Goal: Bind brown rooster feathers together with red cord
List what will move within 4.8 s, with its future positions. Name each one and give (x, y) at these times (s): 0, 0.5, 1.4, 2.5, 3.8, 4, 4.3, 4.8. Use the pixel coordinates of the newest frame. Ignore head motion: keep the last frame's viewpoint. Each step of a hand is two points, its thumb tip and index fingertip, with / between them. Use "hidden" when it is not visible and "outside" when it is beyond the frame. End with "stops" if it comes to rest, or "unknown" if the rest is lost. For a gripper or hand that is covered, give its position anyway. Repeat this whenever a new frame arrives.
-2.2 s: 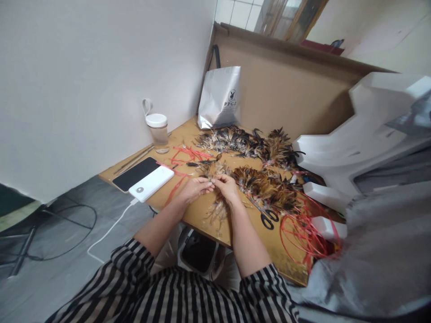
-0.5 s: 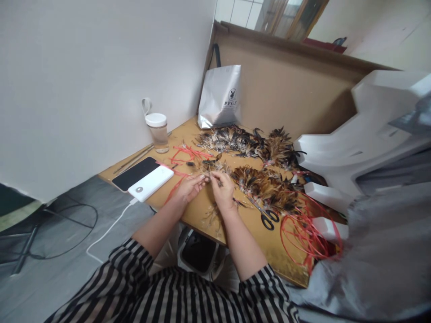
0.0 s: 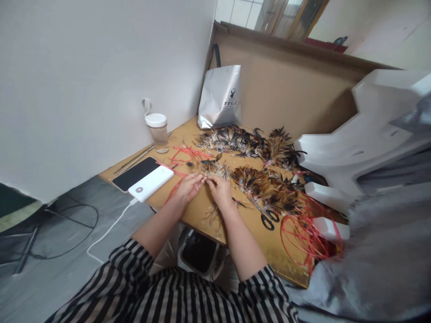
right hand: (209, 181)/(205, 179) (209, 178)/(209, 182) (206, 181)/(204, 182) (207, 180)/(204, 182) (207, 182)/(205, 186) (224, 173)/(221, 173) (225, 176)/(223, 177) (222, 178)/(222, 180)

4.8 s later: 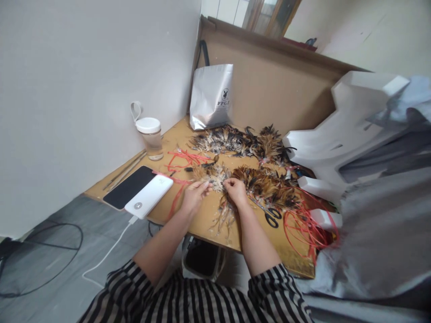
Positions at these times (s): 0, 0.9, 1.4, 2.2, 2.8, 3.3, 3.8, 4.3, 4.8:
right hand: (225, 183)/(224, 184) (225, 183)/(224, 184) (213, 188)/(211, 187) (211, 191)/(209, 190) (221, 180)/(222, 182) (222, 186)/(222, 188) (218, 185)/(219, 186) (211, 192)/(211, 192) (212, 189)/(211, 191)

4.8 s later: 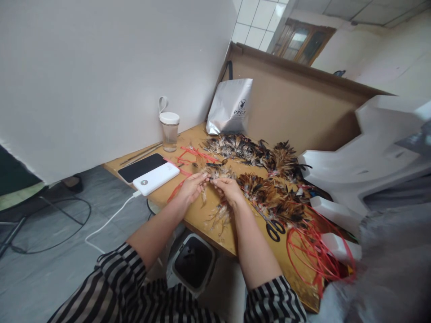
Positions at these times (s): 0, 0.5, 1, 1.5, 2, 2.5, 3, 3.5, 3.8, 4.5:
left hand: (207, 175)/(208, 174) (212, 180)/(216, 181) (209, 177)/(212, 176) (210, 178)/(211, 177) (211, 178)/(211, 179) (211, 179)/(211, 179) (211, 179)/(211, 179) (211, 178)/(212, 178) (211, 178)/(212, 180) (208, 175)/(207, 177)

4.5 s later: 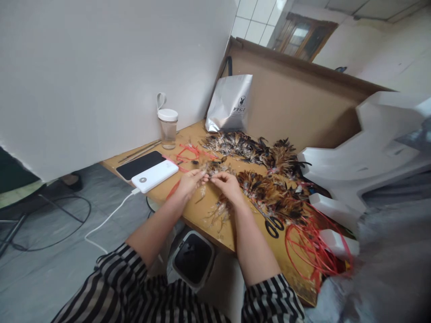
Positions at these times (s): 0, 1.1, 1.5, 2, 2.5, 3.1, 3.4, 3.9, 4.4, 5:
left hand: (207, 173)/(207, 174) (204, 171)/(204, 171) (210, 177)/(211, 176) (212, 178)/(211, 179) (212, 177)/(210, 181) (212, 178)/(213, 180) (213, 178)/(213, 181) (215, 180)/(213, 182) (209, 177)/(211, 176) (209, 178)/(210, 176)

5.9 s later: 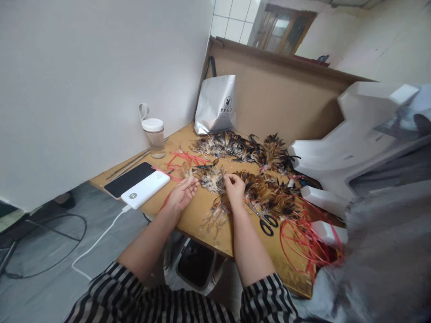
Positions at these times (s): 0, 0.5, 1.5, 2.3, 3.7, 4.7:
small bunch of brown rooster feathers: (189, 173) (197, 176) (202, 178) (199, 175) (199, 174) (205, 176)
left hand: (193, 180)/(193, 179) (200, 183)/(201, 182) (204, 187)/(205, 187) (203, 185)/(203, 185) (200, 185)/(201, 182) (206, 188)/(205, 189)
right hand: (227, 178)/(224, 178) (216, 186)/(216, 187) (208, 185)/(208, 186) (215, 181)/(215, 184) (211, 183)/(209, 182) (207, 193)/(209, 197)

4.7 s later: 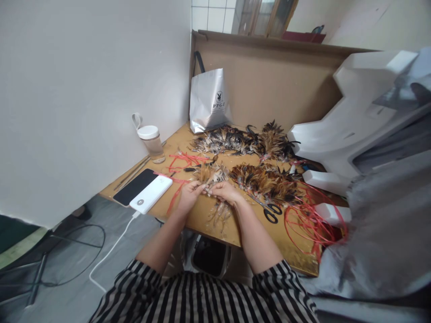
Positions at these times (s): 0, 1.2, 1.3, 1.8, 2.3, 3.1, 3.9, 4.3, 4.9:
left hand: (206, 187)/(206, 188) (201, 182)/(201, 179) (200, 182)/(201, 179) (201, 182)/(202, 180) (203, 183)/(204, 180) (204, 183)/(206, 181) (206, 186)/(208, 185) (208, 188)/(210, 190) (211, 190)/(213, 191)
right hand: (209, 191)/(211, 194) (205, 181)/(205, 184) (205, 182)/(205, 184) (206, 182)/(205, 185) (206, 182)/(206, 183) (207, 182)/(206, 182) (206, 182)/(209, 184) (207, 184)/(210, 186) (208, 185)/(211, 188)

